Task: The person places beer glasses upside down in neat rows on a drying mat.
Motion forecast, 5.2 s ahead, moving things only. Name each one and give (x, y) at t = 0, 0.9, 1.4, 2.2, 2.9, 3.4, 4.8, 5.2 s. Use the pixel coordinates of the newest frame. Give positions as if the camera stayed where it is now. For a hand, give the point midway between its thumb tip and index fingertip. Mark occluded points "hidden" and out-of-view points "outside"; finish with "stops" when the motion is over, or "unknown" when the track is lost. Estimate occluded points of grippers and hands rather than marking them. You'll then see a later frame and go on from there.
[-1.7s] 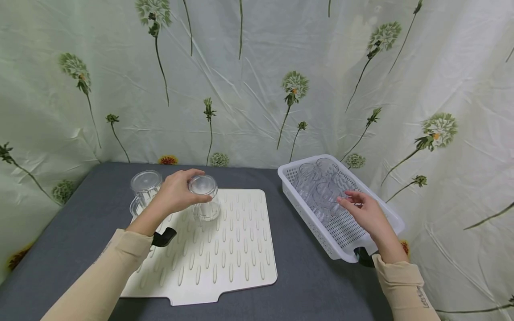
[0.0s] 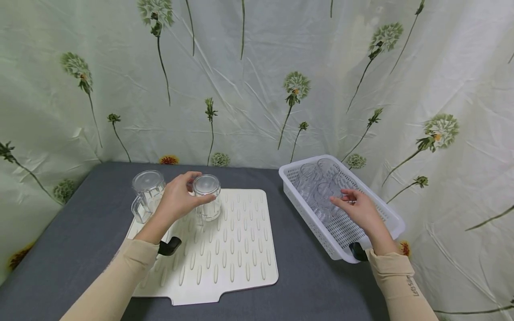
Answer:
left hand: (205, 186) (203, 186) (203, 185) (202, 186) (199, 189) (201, 197) (235, 248) (238, 253)

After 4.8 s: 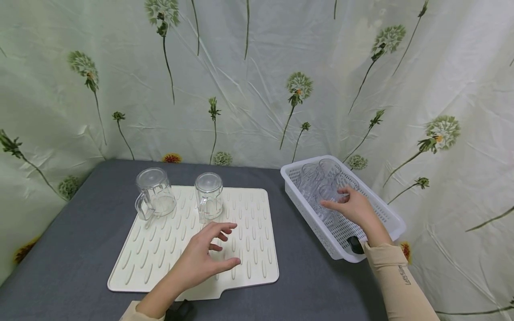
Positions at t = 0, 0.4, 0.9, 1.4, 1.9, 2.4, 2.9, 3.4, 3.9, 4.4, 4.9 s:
clear beer mug: (327, 202) (328, 200) (330, 200) (334, 200) (337, 199) (340, 199) (340, 200) (337, 202) (333, 206) (323, 209) (313, 213)
left hand: (237, 245) (240, 251) (242, 258) (246, 259) (247, 256) (250, 253) (255, 250) (259, 247) (261, 239) (262, 232) (265, 225)
right hand: (329, 198) (331, 200) (336, 198) (343, 197) (350, 197) (355, 196) (356, 197) (356, 200) (354, 204) (346, 207) (338, 212)

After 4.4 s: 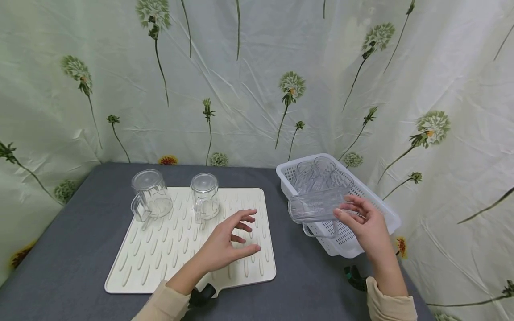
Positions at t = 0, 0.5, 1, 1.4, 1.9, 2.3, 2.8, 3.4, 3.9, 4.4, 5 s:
clear beer mug: (317, 206) (308, 211) (300, 215) (294, 218) (289, 219) (287, 221) (282, 222) (279, 220) (277, 218) (274, 215) (269, 207)
left hand: (257, 230) (260, 223) (262, 221) (263, 221) (263, 220) (263, 220) (261, 221) (258, 218) (257, 216) (256, 211) (252, 203)
right hand: (340, 203) (332, 209) (325, 215) (320, 217) (315, 219) (311, 222) (303, 224) (301, 224) stops

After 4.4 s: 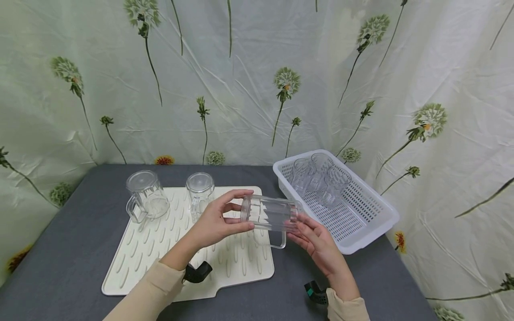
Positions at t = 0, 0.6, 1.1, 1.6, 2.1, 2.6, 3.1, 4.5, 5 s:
clear beer mug: (270, 213) (265, 206) (261, 201) (258, 198) (256, 195) (253, 194) (251, 193) (248, 191) (247, 192)
left hand: (251, 210) (247, 202) (245, 197) (244, 193) (243, 190) (245, 188) (245, 187) (247, 182) (248, 182)
right hand: (293, 221) (296, 220) (302, 216) (311, 212) (318, 207) (326, 202) (334, 197) (344, 187) (345, 183)

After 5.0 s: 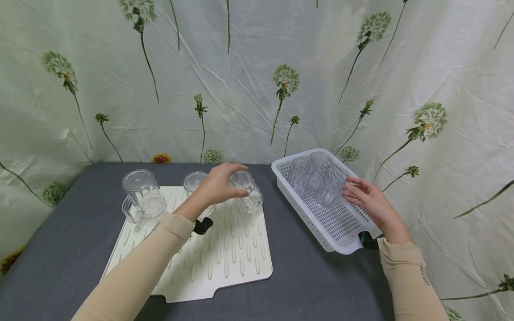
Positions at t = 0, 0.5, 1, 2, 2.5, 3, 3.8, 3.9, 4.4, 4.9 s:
left hand: (246, 181) (246, 181) (246, 180) (245, 178) (242, 178) (244, 178) (242, 178) (241, 178) (233, 178) (225, 184)

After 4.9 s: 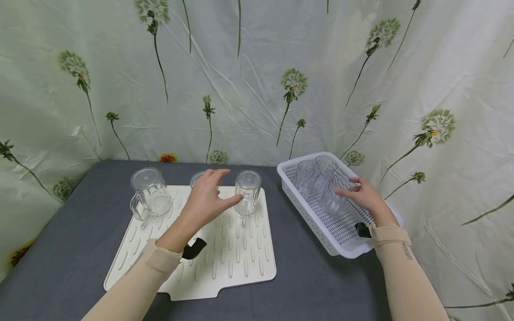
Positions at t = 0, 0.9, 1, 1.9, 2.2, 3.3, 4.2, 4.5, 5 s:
clear beer mug: (338, 194) (339, 199) (339, 199) (339, 195) (337, 195) (321, 196) (299, 209) (291, 213) (283, 216)
left hand: (233, 184) (229, 205) (228, 206) (240, 210) (244, 209) (256, 204) (259, 203) (260, 204) (259, 207)
right hand: (343, 185) (349, 191) (350, 191) (355, 188) (355, 189) (343, 196) (323, 207) (319, 211) (309, 215)

